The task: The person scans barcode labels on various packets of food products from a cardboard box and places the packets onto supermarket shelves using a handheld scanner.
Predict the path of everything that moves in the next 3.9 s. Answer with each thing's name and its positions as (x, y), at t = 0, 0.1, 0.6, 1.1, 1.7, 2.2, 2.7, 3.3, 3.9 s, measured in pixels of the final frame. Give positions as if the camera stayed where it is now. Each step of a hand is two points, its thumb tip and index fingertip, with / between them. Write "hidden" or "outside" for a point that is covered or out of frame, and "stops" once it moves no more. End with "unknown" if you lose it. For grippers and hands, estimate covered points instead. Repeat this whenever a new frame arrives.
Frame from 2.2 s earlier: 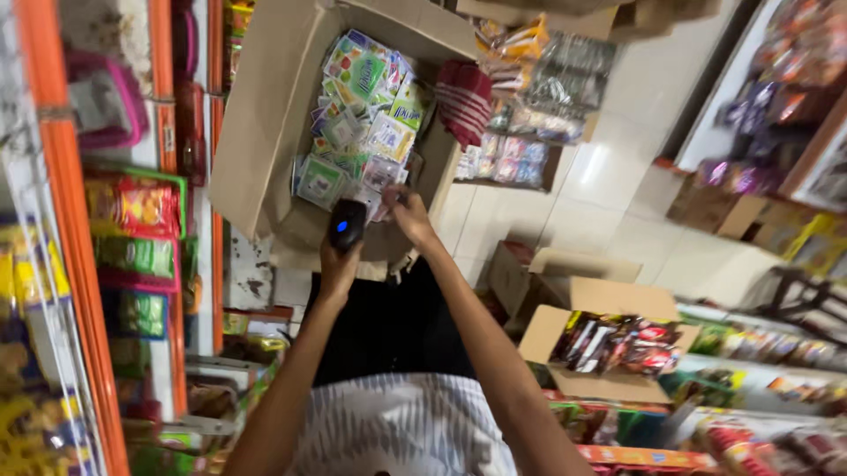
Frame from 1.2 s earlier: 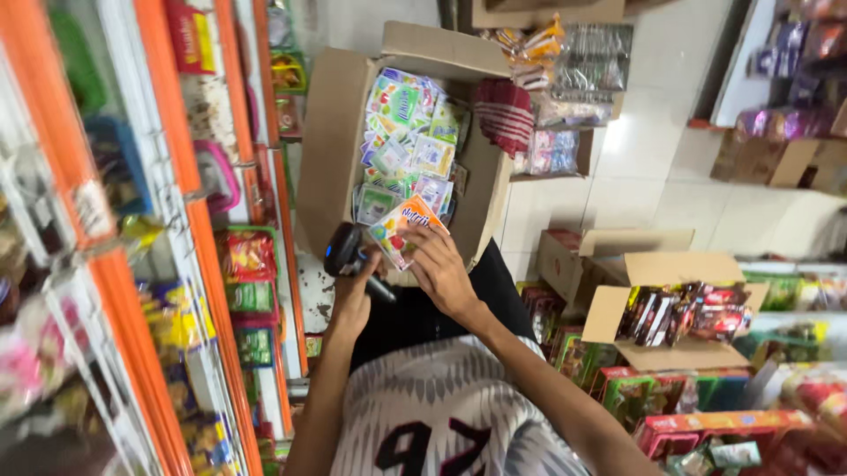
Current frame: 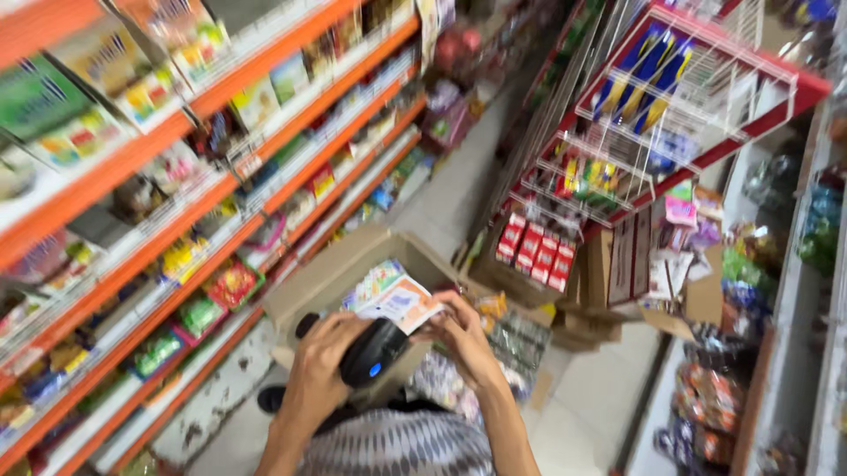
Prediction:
black handheld barcode scanner: (371, 353) (372, 351) (332, 346) (341, 337) (383, 344) (338, 333) (223, 280) (187, 189) (245, 159)
orange Nutrijell packet: (402, 305) (397, 297) (415, 318) (423, 309) (428, 267) (380, 256) (269, 216) (224, 86) hidden
left hand: (367, 356)/(370, 320) (359, 354)/(372, 316) (379, 346)/(367, 332) (388, 345)/(378, 334) (382, 357)/(369, 334) (338, 346)/(323, 323) (221, 284)/(210, 263) (191, 199)/(171, 164) (233, 183)/(226, 138)
right hand: (433, 316)/(432, 306) (432, 318)/(440, 312) (435, 332)/(455, 305) (439, 326)/(434, 306) (439, 292)/(429, 280) (390, 278)/(385, 273) (281, 254)/(272, 218) (238, 78)/(244, 75) (254, 98)/(256, 95)

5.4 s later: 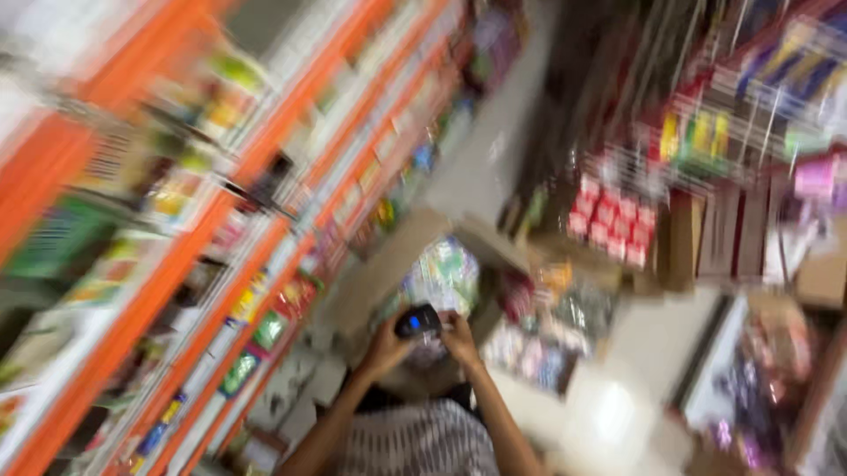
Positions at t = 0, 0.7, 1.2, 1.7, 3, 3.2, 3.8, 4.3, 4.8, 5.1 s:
black handheld barcode scanner: (418, 323) (376, 344) (376, 341) (372, 333) outside outside (200, 451) (179, 430) (159, 455) outside
pink Nutrijell packet: hidden (440, 303) (441, 318) (423, 317) outside outside (226, 460) (212, 451) (212, 454) (218, 466)
left hand: (417, 336)/(416, 309) (392, 356)/(386, 350) (390, 351)/(385, 340) (394, 342)/(386, 328) outside outside (214, 468)/(190, 442) (194, 452)/(171, 425) (170, 463)/(140, 437) outside/(130, 465)
right hand: (436, 323)/(433, 310) (419, 300)/(424, 306) (426, 321)/(453, 322) (421, 343)/(436, 309) (331, 475)/(321, 436) (299, 461)/(296, 432) (306, 421)/(294, 408) outside/(243, 417) (242, 469)/(251, 425) outside/(247, 435)

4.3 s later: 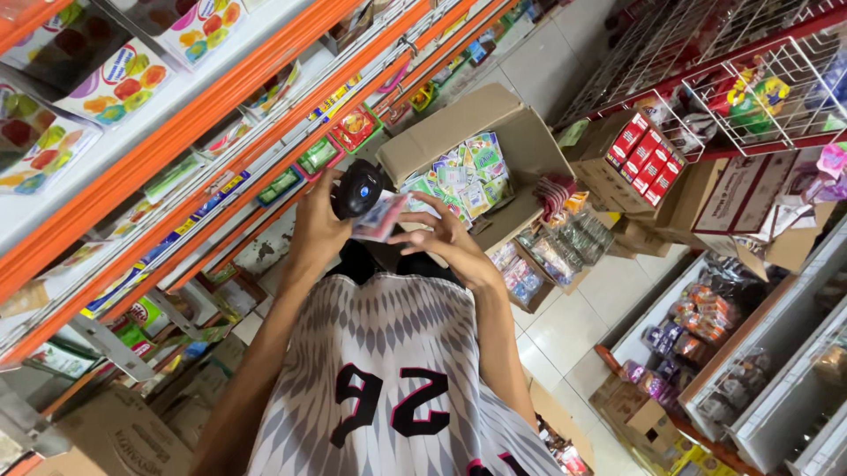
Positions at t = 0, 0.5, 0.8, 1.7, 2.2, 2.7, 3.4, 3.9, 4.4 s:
black handheld barcode scanner: (357, 189) (361, 192) (381, 205) (395, 260) (383, 255) (322, 210) (260, 228) (242, 235) (273, 240)
pink Nutrijell packet: (380, 217) (394, 212) (414, 214) (456, 205) (429, 234) (382, 215) (352, 199) (316, 199) (284, 115)
left hand: (365, 212)/(351, 183) (366, 204)/(352, 170) (376, 217)/(370, 176) (391, 275)/(392, 243) (383, 262)/(380, 216) (354, 227)/(323, 199) (310, 228)/(263, 212) (263, 234)/(214, 223) (287, 255)/(254, 222)
right hand: (421, 240)/(416, 195) (414, 233)/(418, 205) (422, 236)/(423, 207) (468, 207)/(468, 197) (432, 213)/(410, 217) (401, 226)/(417, 256) (370, 211)/(354, 200) (339, 214)/(324, 199) (307, 113)/(292, 97)

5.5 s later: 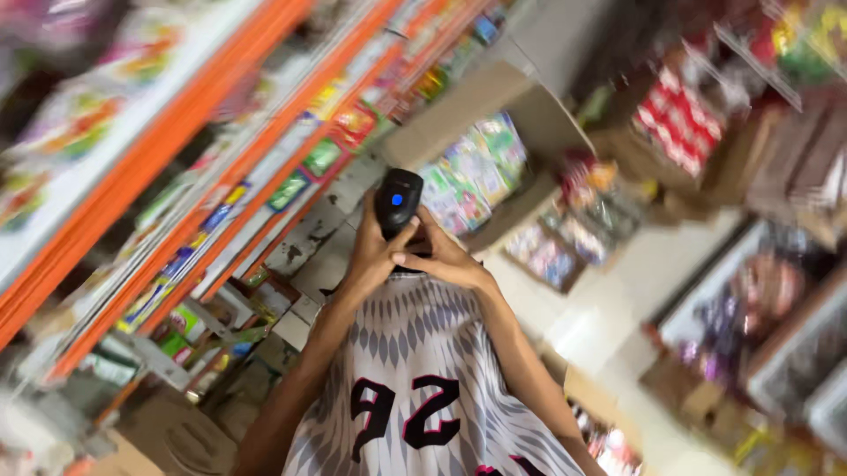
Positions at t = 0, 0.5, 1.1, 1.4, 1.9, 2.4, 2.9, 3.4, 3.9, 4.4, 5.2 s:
black handheld barcode scanner: (398, 202) (540, 246) (477, 328) (462, 360) (405, 326) (396, 289) (435, 274) (522, 224) (535, 204) (538, 204) (521, 259)
pink Nutrijell packet: hidden (442, 216) (442, 216) (442, 216) (442, 216) (442, 216) (442, 216) (442, 216) (442, 216) (442, 216) (471, 255)
light blue plastic stool: hidden (370, 392) (370, 392) (370, 392) (385, 374) (381, 311) (396, 283) (403, 294) stops
left hand: (414, 223)/(394, 193) (533, 287)/(517, 243) (493, 341)/(472, 331) (464, 371)/(447, 361) (389, 384)/(386, 410) (386, 320)/(361, 343) (401, 271)/(377, 277) (479, 221)/(472, 216) (471, 213)/(460, 197) (456, 220)/(453, 213) (457, 255)/(452, 254)
right hand: (399, 254)/(401, 210) (518, 262)/(513, 248) (489, 343)/(479, 333) (477, 376)/(479, 365) (410, 337)/(417, 332) (399, 300)/(395, 286) (435, 284)/(433, 280) (511, 227)/(506, 228) (523, 206)/(518, 209) (526, 207)/(522, 209) (500, 269)/(493, 253)

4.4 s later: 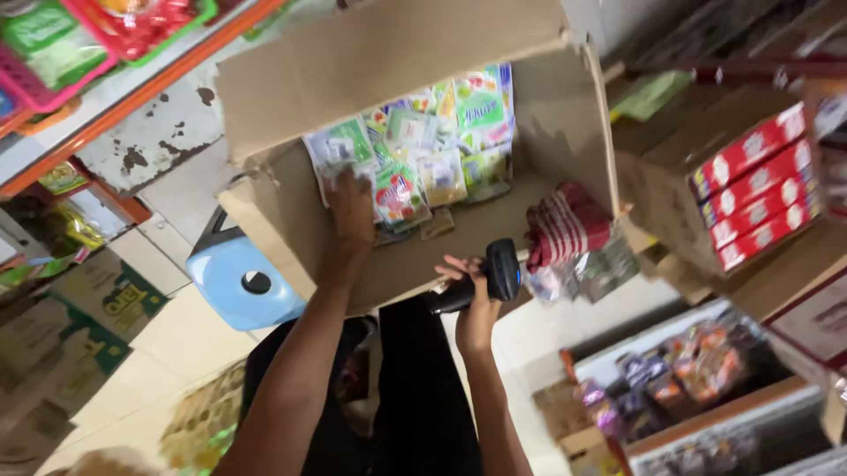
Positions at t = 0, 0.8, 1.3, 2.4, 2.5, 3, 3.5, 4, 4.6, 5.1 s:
black handheld barcode scanner: (498, 272) outside outside outside outside outside outside hidden outside outside
pink Nutrijell packet: (339, 185) (248, 409) outside outside outside outside hidden hidden hidden hidden
left hand: (362, 197)/(364, 182) (205, 395)/(207, 372) outside outside outside outside unknown
right hand: (475, 268)/(467, 263) outside/(294, 452) outside outside outside outside outside unknown

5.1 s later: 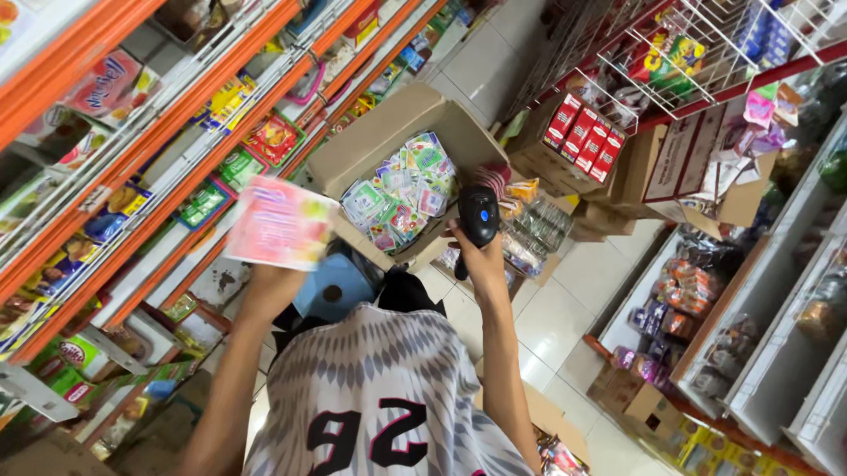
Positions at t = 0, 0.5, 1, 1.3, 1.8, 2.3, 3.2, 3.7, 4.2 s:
black handheld barcode scanner: (478, 217) (493, 221) (477, 188) (469, 202) (393, 172) (360, 124) (200, 104) (200, 91) (194, 74)
pink Nutrijell packet: (281, 223) (407, 222) (422, 234) (393, 221) (319, 180) (272, 126) (125, 119) (115, 110) (134, 88)
left hand: (306, 232)/(307, 226) (386, 216)/(391, 196) (397, 230)/(404, 219) (391, 223)/(393, 213) (278, 153)/(290, 145) (211, 110)/(196, 97) (119, 154)/(113, 136) (86, 137)/(62, 108) (121, 142)/(94, 101)
right hand: (452, 226)/(451, 222) (471, 235)/(470, 233) (460, 200)/(456, 193) (449, 212)/(450, 203) (351, 190)/(374, 188) (308, 139)/(340, 138) (167, 119)/(179, 111) (165, 108)/(186, 104) (160, 72)/(155, 66)

